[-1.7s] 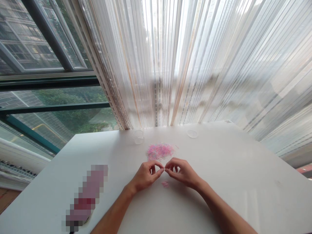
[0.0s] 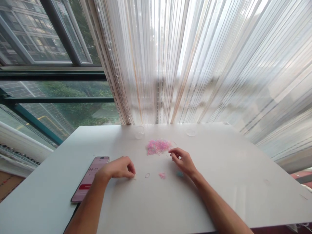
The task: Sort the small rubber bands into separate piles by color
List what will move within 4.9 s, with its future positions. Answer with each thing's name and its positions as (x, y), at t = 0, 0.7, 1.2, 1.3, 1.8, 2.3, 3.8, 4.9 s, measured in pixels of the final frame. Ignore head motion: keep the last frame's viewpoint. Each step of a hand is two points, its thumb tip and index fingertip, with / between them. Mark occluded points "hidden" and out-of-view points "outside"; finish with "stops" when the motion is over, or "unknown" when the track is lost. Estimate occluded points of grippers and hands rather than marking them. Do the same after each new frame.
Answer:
left hand: (132, 177)/(134, 178) (135, 178)/(134, 168) (135, 178)/(133, 170) (135, 178)/(133, 171) (135, 179)/(135, 170) (134, 180)/(137, 173) (133, 176)/(133, 172) (143, 152)/(145, 152)
right hand: (172, 154)/(168, 154) (177, 150)/(173, 149) (177, 150)/(174, 149) (177, 150)/(174, 150) (177, 150)/(173, 150) (177, 150)/(174, 150) (176, 150)/(173, 151) (173, 152)/(173, 153)

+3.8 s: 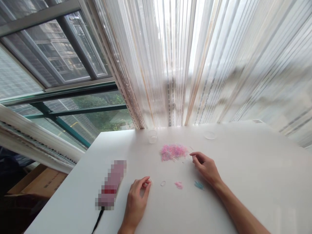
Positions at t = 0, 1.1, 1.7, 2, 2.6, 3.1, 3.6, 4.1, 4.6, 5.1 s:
pale yellow rubber band: hidden (189, 159) (185, 157) (179, 151) (168, 150) (174, 151) stops
left hand: (149, 184)/(149, 179) (158, 159)/(160, 158) (168, 162)/(170, 160) (176, 153)/(177, 147) (166, 151)/(168, 150) (170, 153)/(172, 153) (171, 154)/(174, 151) (171, 154)/(173, 152) (170, 153)/(173, 153) (173, 154)/(175, 154)
right hand: (193, 157)/(190, 157) (191, 158)/(190, 159) (186, 157)/(186, 160) (180, 151)/(181, 155) (177, 150)/(173, 146) (178, 153)/(177, 155) (178, 154)/(176, 155) (178, 154)/(175, 155) (180, 154)/(177, 156) (177, 158)/(176, 156)

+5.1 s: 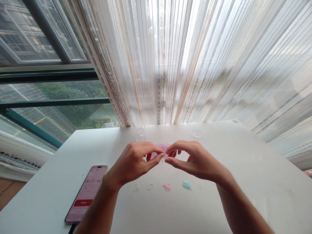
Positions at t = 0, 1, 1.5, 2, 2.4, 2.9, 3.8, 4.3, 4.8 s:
pale yellow rubber band: (165, 155) (162, 155) (160, 156) (138, 188) (138, 188) hidden hidden hidden hidden
left hand: (163, 156)/(165, 156) (159, 156)/(160, 158) (157, 157)/(159, 160) (145, 152)/(147, 149) (145, 154)/(149, 150) (147, 152)/(149, 154) (160, 159)/(163, 159) (158, 158)/(161, 160) (158, 158)/(160, 161)
right hand: (167, 161)/(166, 159) (167, 158)/(165, 159) (164, 158)/(163, 159) (142, 186)/(140, 187) (140, 186)/(140, 188) (151, 181)/(149, 183) (174, 149)/(172, 152) stops

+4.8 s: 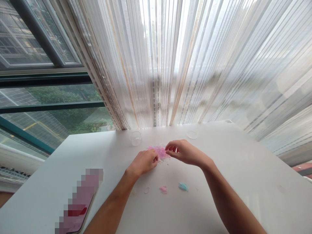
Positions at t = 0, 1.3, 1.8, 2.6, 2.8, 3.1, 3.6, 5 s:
pale yellow rubber band: (157, 162) (158, 167) (160, 159) (160, 152) stops
left hand: (154, 161)/(157, 163) (155, 162)/(156, 165) (157, 156)/(157, 156) (159, 157)/(160, 154) (160, 156)/(161, 155) (157, 152)/(159, 153) (157, 152)/(158, 154) (151, 148)/(151, 150)
right hand: (168, 153)/(166, 155) (167, 154)/(165, 157) (164, 159)/(163, 159) (163, 153)/(162, 156) stops

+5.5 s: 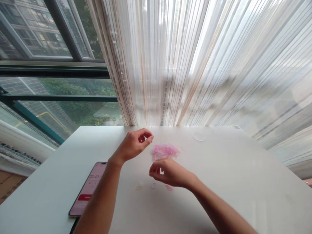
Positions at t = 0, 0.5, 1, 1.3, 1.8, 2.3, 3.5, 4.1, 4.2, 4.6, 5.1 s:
pale yellow rubber band: (149, 175) (142, 185) hidden hidden hidden hidden hidden hidden hidden hidden hidden
pale yellow rubber band: hidden hidden hidden hidden hidden (159, 160) (169, 152) (168, 148) stops
left hand: (153, 138)/(152, 139) (154, 139)/(153, 141) (155, 140)/(154, 142) (161, 146)/(161, 149) (157, 161)/(160, 164) (155, 161)/(157, 166) (169, 152)/(169, 154) (169, 150)/(168, 150) (169, 149)/(168, 150) (168, 150)/(166, 150) (167, 149)/(165, 149)
right hand: (153, 176)/(150, 178) (146, 184)/(145, 187) (159, 161)/(157, 165) (174, 148)/(172, 151) (171, 159)/(169, 162) (172, 158)/(171, 161) (172, 154)/(172, 156) (171, 152)/(168, 154) (170, 151)/(168, 153) (171, 150)/(170, 152) (172, 148)/(171, 150)

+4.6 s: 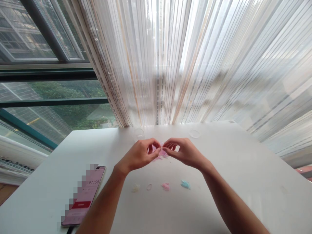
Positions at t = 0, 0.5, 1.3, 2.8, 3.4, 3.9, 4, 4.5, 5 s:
pale yellow rubber band: (162, 148) (162, 147) (162, 147) (143, 176) (137, 186) hidden hidden hidden hidden
left hand: (161, 150)/(160, 150) (160, 149)/(159, 149) (161, 148)/(161, 148) (149, 151)/(150, 153) (147, 150)/(149, 152) (151, 153)/(151, 154) (151, 154)/(152, 155) (153, 156)/(153, 158) (152, 155)/(153, 158)
right hand: (164, 150)/(163, 152) (165, 148)/(164, 150) (165, 150)/(163, 152) (147, 176)/(146, 178) (140, 185)/(138, 186) (166, 145)/(162, 146) (170, 143)/(167, 144) (180, 146)/(177, 146) (180, 147)/(177, 149)

